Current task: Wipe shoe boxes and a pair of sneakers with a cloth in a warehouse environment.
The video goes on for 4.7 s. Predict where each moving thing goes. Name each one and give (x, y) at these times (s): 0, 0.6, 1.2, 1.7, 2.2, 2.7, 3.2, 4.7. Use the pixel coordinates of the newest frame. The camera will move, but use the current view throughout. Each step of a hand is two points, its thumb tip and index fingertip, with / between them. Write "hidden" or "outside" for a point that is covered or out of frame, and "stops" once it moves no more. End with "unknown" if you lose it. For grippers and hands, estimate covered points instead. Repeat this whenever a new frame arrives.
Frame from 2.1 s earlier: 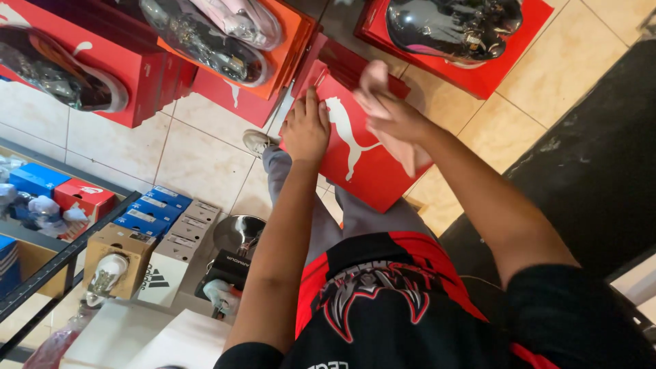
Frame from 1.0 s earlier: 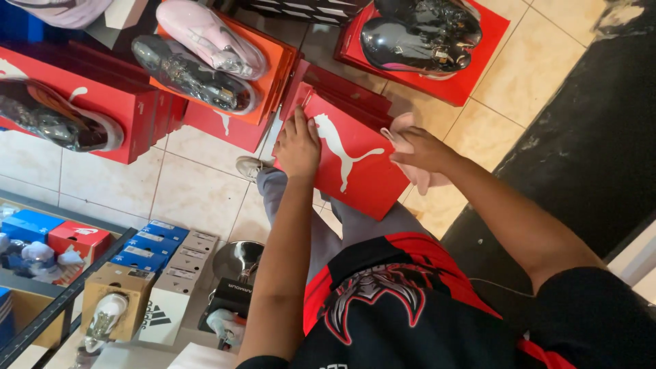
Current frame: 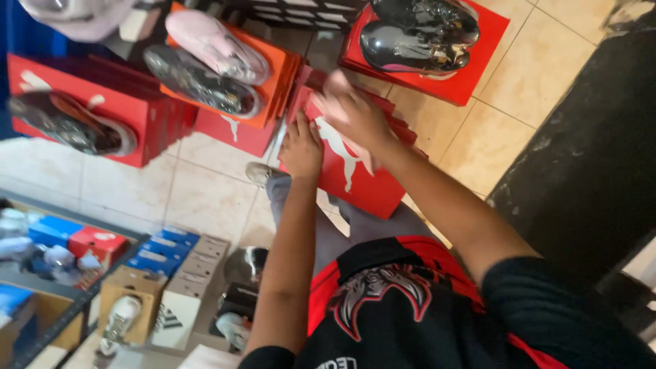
pink cloth: (343, 113) (327, 148) (345, 154) (347, 157) (315, 127) (379, 160) (388, 176) (389, 219)
left hand: (313, 123)/(300, 110) (309, 122)/(304, 111) (305, 121)/(305, 110) (302, 119)/(301, 114) (285, 114)/(292, 104) (243, 126)/(257, 112) (284, 129)/(280, 106) (323, 134)/(301, 108)
right hand: (329, 125)/(336, 101) (313, 166)/(325, 139) (330, 166)/(341, 145) (327, 169)/(336, 154) (292, 148)/(300, 129) (359, 158)/(372, 143) (358, 177)/(366, 174) (406, 192)/(403, 187)

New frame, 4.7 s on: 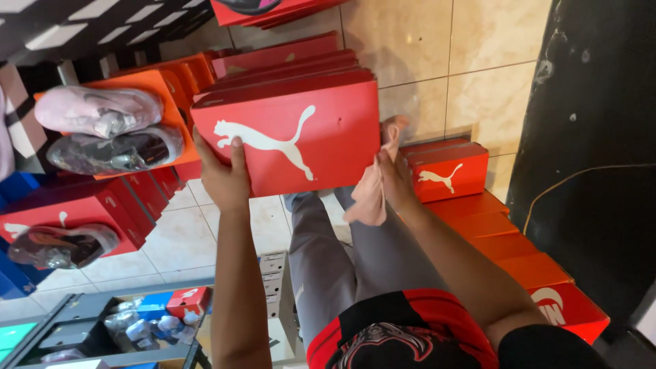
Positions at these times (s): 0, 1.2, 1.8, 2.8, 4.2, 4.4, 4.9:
pink cloth: (377, 182) (192, 145) (204, 168) (223, 173) (220, 141) (247, 166) (269, 161)
red Puma shoe box: (287, 138) (261, 152) (267, 145) (245, 148) stops
left hand: (234, 136)/(191, 123) (203, 167)/(204, 138) (216, 180)/(211, 155) (238, 186)/(240, 166) (206, 140)/(204, 121) (250, 167)/(244, 149) (283, 169)/(277, 155)
right hand: (377, 141)/(378, 132) (244, 143)/(271, 91) (251, 139)/(273, 85) (253, 128)/(263, 96) (249, 131)/(254, 117) (252, 125)/(256, 111) (249, 126)/(255, 108)

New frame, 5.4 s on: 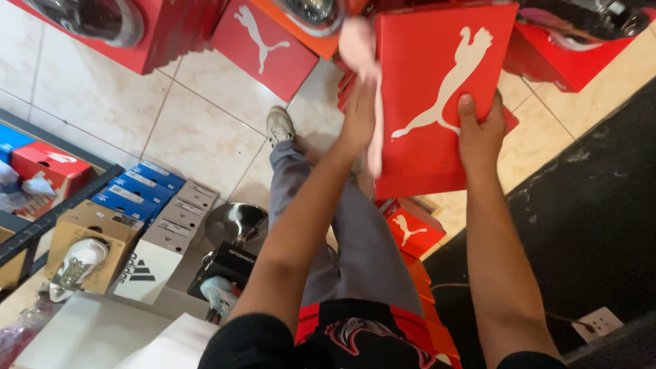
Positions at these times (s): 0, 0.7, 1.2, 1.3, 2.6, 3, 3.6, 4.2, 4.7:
pink cloth: (364, 72) (565, 113) (542, 110) (546, 86) (543, 143) (613, 142) (553, 35) (532, 126) (523, 159)
red Puma shoe box: (439, 103) (478, 111) (476, 106) (468, 104) (465, 106) (472, 109) (481, 111) (490, 111) (498, 111)
left hand: (370, 80)/(385, 67) (583, 169)/(601, 140) (545, 141)/(579, 132) (548, 129)/(576, 119) (537, 157)/(561, 159) (608, 168)/(609, 153) (560, 85)/(586, 61) (531, 164)/(563, 143) (526, 196)/(549, 190)
right hand: (465, 90)/(480, 78) (595, 242)/(578, 172) (560, 208)/(561, 160) (552, 206)/(554, 162) (566, 204)/(538, 164) (573, 204)/(544, 161) (588, 202)/(561, 156) (605, 195)/(580, 146) (619, 196)/(598, 144)

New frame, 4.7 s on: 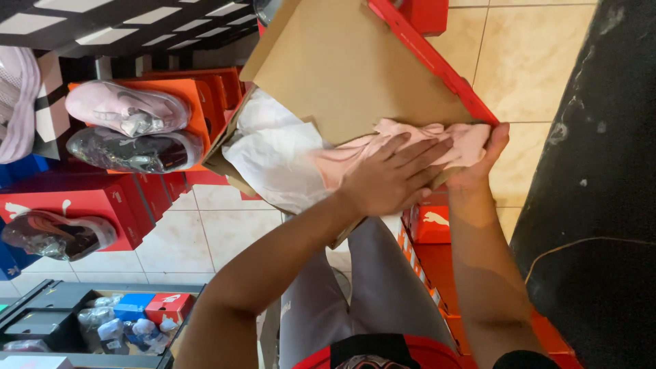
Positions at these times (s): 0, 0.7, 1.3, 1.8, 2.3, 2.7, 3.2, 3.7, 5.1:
pink cloth: (400, 149) (325, 48) (172, 213) (247, 219) (439, 304) (417, 265) (414, 257) (397, 250) (272, 168)
red Puma shoe box: (338, 128) (344, 128) (320, 162) (340, 166) (513, 258) (470, 236) (463, 229) (457, 228) hidden
red Puma shoe box: (224, 170) (224, 170) (224, 170) (224, 170) (224, 170) hidden hidden hidden (225, 152)
left hand: (428, 180)/(448, 160) (364, 63)/(379, 51) (174, 183)/(165, 191) (265, 178)/(258, 178) (459, 273)/(451, 253) (427, 243)/(426, 233) (427, 240)/(425, 231) (392, 245)/(400, 240) (230, 158)/(204, 149)
right hand: (501, 137)/(458, 89) (511, 138)/(479, 78) (382, 199)/(413, 169) (403, 202)/(422, 178) (576, 264)/(578, 253) (510, 236)/(511, 226) (503, 233)/(499, 222) (497, 225)/(509, 217) (273, 167)/(275, 163)

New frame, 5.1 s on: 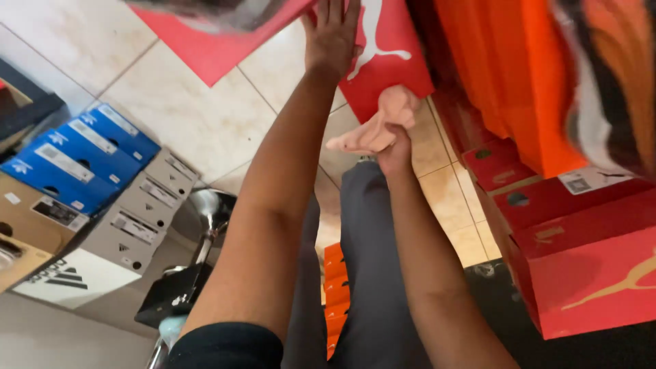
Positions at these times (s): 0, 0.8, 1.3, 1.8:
pink cloth: (379, 123) (400, 271) outside outside
red Puma shoe box: (381, 46) (371, 293) outside outside
left hand: (356, 46)/outside (304, 246)/(281, 180) outside (584, 259)/(585, 207)
right hand: (387, 127)/(388, 120) (411, 275)/(410, 253) outside outside

